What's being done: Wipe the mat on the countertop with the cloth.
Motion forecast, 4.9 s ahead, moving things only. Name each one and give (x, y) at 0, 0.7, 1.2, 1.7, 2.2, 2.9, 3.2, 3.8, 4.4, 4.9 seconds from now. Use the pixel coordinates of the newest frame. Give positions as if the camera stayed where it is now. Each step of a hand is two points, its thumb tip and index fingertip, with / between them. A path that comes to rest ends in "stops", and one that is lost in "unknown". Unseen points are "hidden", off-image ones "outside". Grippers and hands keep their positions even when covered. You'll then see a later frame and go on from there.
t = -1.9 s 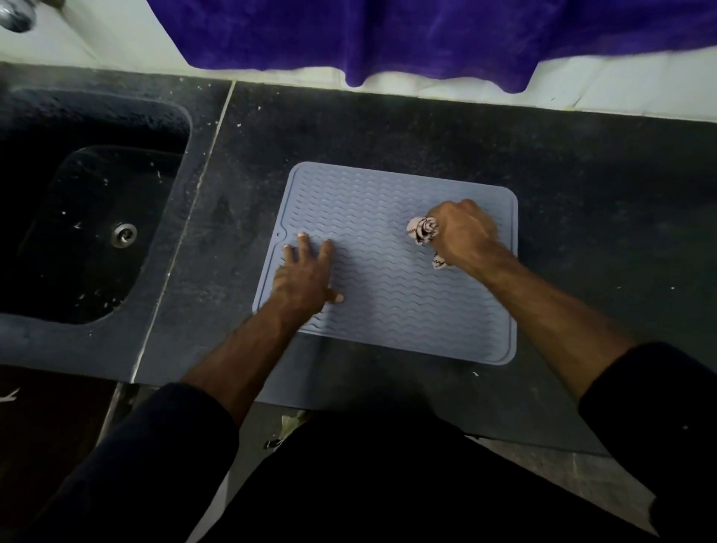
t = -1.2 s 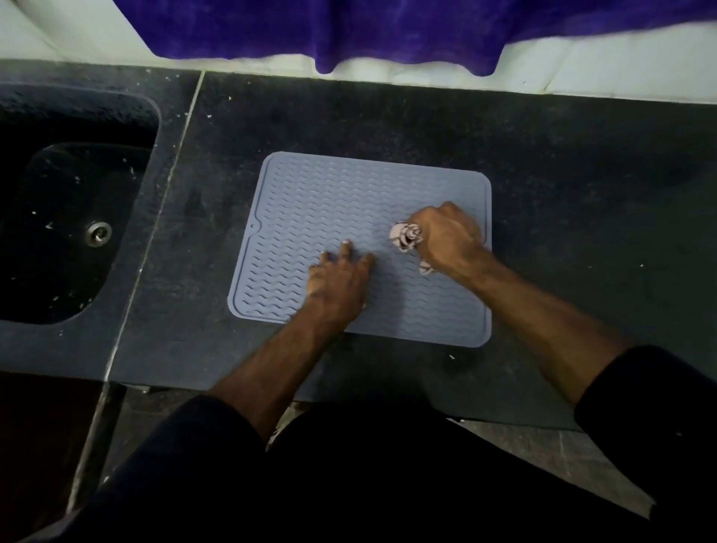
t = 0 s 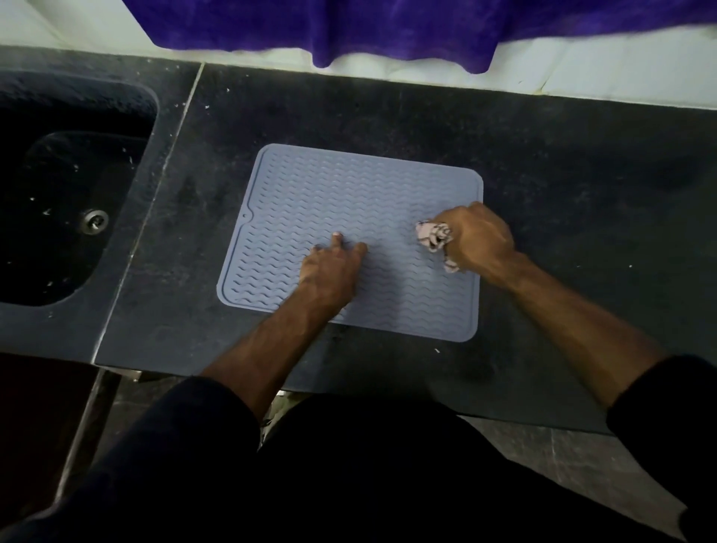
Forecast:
pink checked cloth: (437, 238) (468, 249) (470, 249) (443, 256) (425, 257) (439, 255) (403, 249) (421, 257) (423, 243) (390, 253)
left hand: (346, 293)/(357, 240) (344, 294)/(358, 241) (345, 294)/(357, 242) (345, 297)/(356, 244) (345, 294)/(357, 244) (345, 295)/(356, 243) (345, 294)/(358, 243) (345, 293)/(357, 242) (347, 291)/(344, 245) (327, 289)/(326, 241)
right hand: (439, 245)/(437, 239) (467, 252)/(468, 241) (473, 252)/(473, 243) (443, 258)/(448, 255) (426, 263)/(421, 258) (441, 259)/(439, 259) (404, 254)/(404, 256) (425, 261)/(423, 254) (425, 246)/(425, 247) (393, 255)/(394, 251)

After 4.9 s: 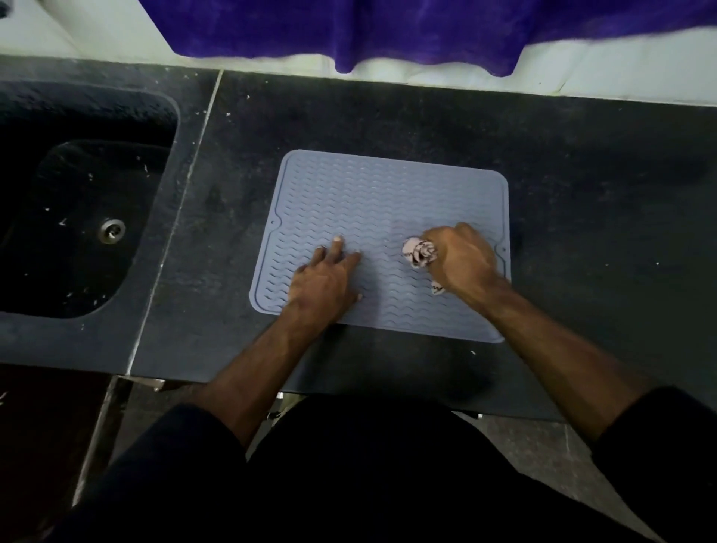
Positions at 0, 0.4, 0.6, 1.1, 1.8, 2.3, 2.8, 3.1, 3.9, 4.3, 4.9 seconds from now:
pink checked cloth: (422, 256) (384, 246) (403, 249) (392, 245) (344, 236) (330, 234) (285, 233) (338, 237) (303, 226) (329, 243) (329, 252)
left hand: (360, 294)/(357, 245) (360, 292)/(358, 244) (360, 292)/(358, 244) (355, 294)/(356, 244) (309, 292)/(310, 245) (309, 291)/(310, 245) (308, 293)/(308, 249) (308, 292)/(309, 243) (300, 292)/(309, 250) (286, 296)/(294, 257) (286, 292)/(294, 259)
right hand: (426, 258)/(426, 254) (389, 247)/(385, 244) (407, 251)/(405, 248) (396, 247)/(392, 237) (352, 238)/(348, 240) (333, 236)/(326, 224) (285, 239)/(283, 228) (342, 237)/(339, 230) (310, 229)/(306, 229) (335, 244)/(336, 242) (336, 257)/(335, 244)

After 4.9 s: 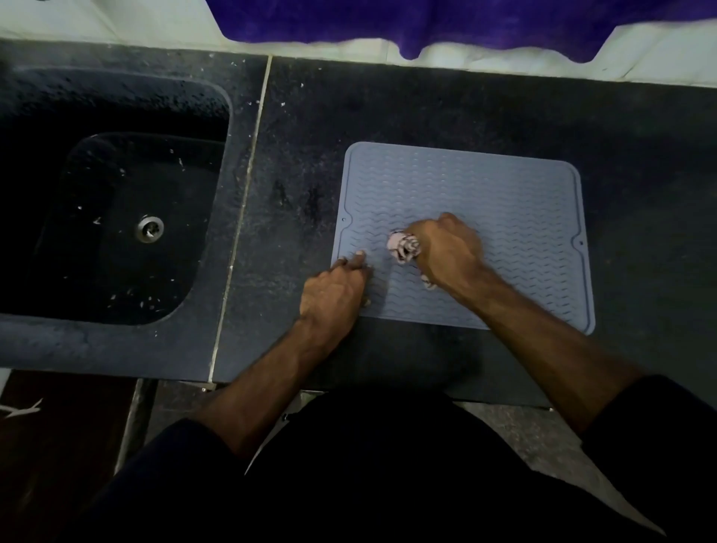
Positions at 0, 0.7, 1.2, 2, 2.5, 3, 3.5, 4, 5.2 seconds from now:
pink checked cloth: (406, 250) (448, 255) (475, 262) (514, 257) (534, 258) (541, 259) (527, 262) (573, 266) (555, 279)
left hand: (366, 292)/(371, 257) (368, 295)/(372, 264) (367, 295)/(369, 261) (426, 310)/(423, 249) (423, 309)/(421, 249) (427, 307)/(425, 249) (488, 318)/(501, 271) (488, 318)/(499, 272) (488, 321)/(500, 278)
right hand: (414, 254)/(410, 241) (458, 256)/(453, 247) (482, 268)/(473, 248) (515, 257)/(514, 253) (533, 259)/(534, 250) (547, 260)/(545, 250) (535, 268)/(526, 250) (575, 266)/(574, 262) (558, 282)/(554, 267)

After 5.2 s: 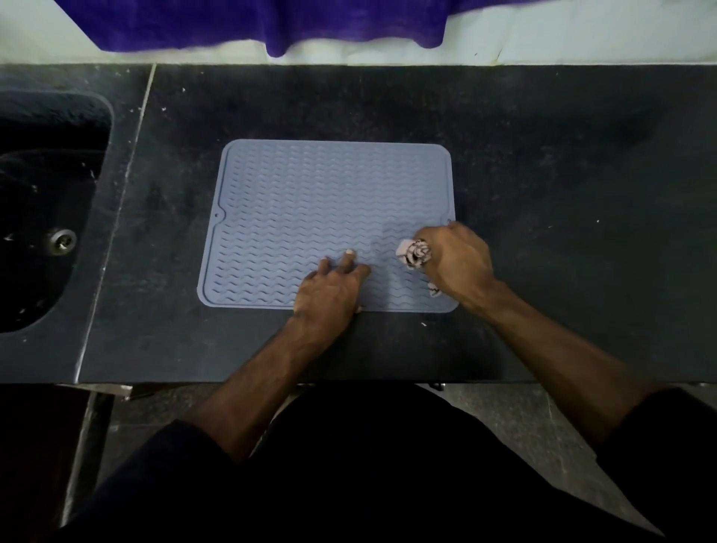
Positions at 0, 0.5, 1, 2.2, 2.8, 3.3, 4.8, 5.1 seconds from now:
pink checked cloth: (416, 256) (427, 261) (423, 263) (336, 250) (349, 251) (291, 254) (237, 241) (251, 245)
left hand: (355, 303)/(366, 260) (357, 303)/(364, 259) (357, 303)/(366, 258) (312, 305)/(313, 260) (281, 292)/(275, 254) (254, 295)/(253, 258) (241, 287)/(248, 259) (246, 290)/(251, 256)
right hand: (418, 259)/(415, 245) (428, 266)/(427, 251) (421, 276)/(422, 249) (340, 253)/(335, 246) (360, 253)/(355, 249) (300, 260)/(294, 240) (241, 248)/(234, 230) (250, 256)/(253, 236)

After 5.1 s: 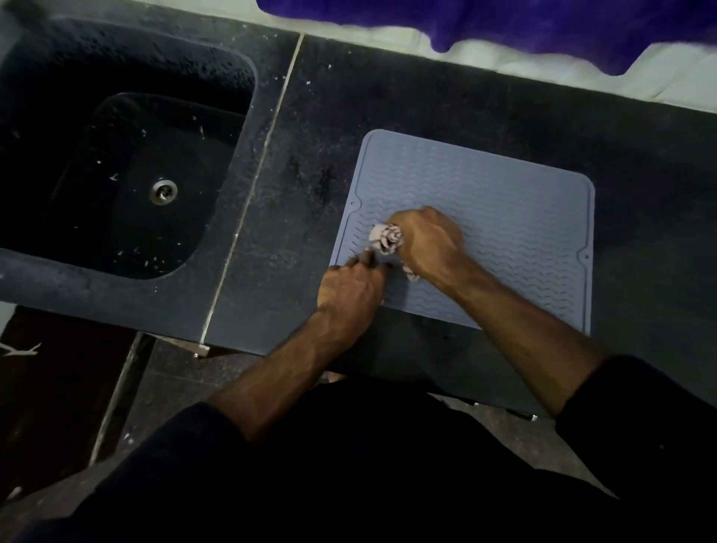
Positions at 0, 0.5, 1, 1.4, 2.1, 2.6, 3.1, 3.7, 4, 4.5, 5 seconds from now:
pink checked cloth: (388, 242) (367, 232) (358, 237) (392, 239) (419, 230) (376, 240) (362, 246) (390, 244) (416, 257) (416, 254) (436, 270)
left hand: (379, 287)/(387, 253) (376, 281)/(384, 254) (371, 276)/(380, 259) (376, 282)/(386, 255) (377, 293)/(385, 258) (374, 284)/(380, 260) (371, 285)/(374, 261) (378, 289)/(385, 252) (375, 287)/(389, 252) (379, 291)/(389, 256) (377, 288)/(388, 258)
right hand: (386, 253)/(390, 234) (372, 242)/(368, 219) (361, 248)/(357, 231) (395, 246)/(387, 227) (433, 239)/(420, 213) (378, 239)/(369, 217) (359, 239)/(355, 224) (399, 242)/(389, 232) (425, 257)/(411, 240) (426, 262)/(415, 242) (439, 275)/(425, 255)

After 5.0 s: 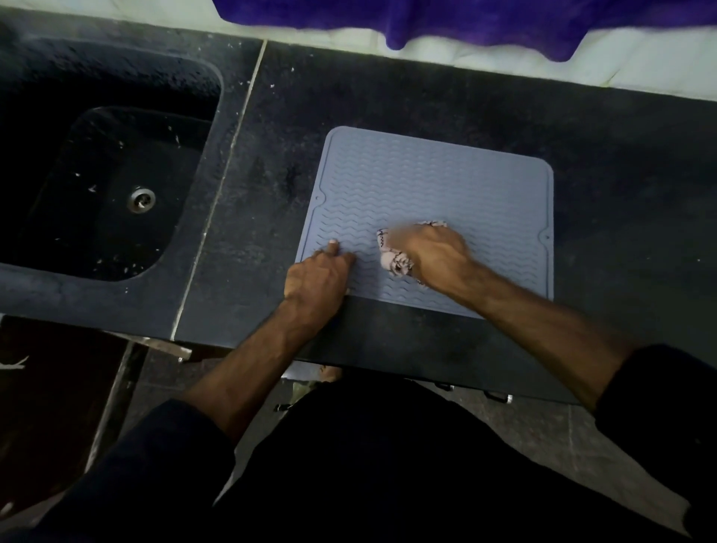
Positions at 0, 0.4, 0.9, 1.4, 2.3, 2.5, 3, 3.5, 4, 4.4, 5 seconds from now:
pink checked cloth: (399, 256) (416, 260) (465, 245) (485, 275) (516, 280) (510, 274) (525, 284) (535, 295) (520, 291) (487, 286) (493, 293)
left hand: (342, 278)/(352, 248) (343, 282)/(350, 251) (412, 293)/(417, 247) (423, 299)/(435, 267) (432, 299)/(433, 273) stops
right hand: (401, 261)/(388, 243) (422, 264)/(407, 244) (466, 251)/(456, 221) (485, 279)/(475, 256) (516, 284)/(496, 264) (514, 282)/(501, 257) (534, 293)/(514, 261) (539, 302)/(510, 280) (525, 295)/(496, 279) (486, 291)/(458, 277) (499, 305)/(464, 294)

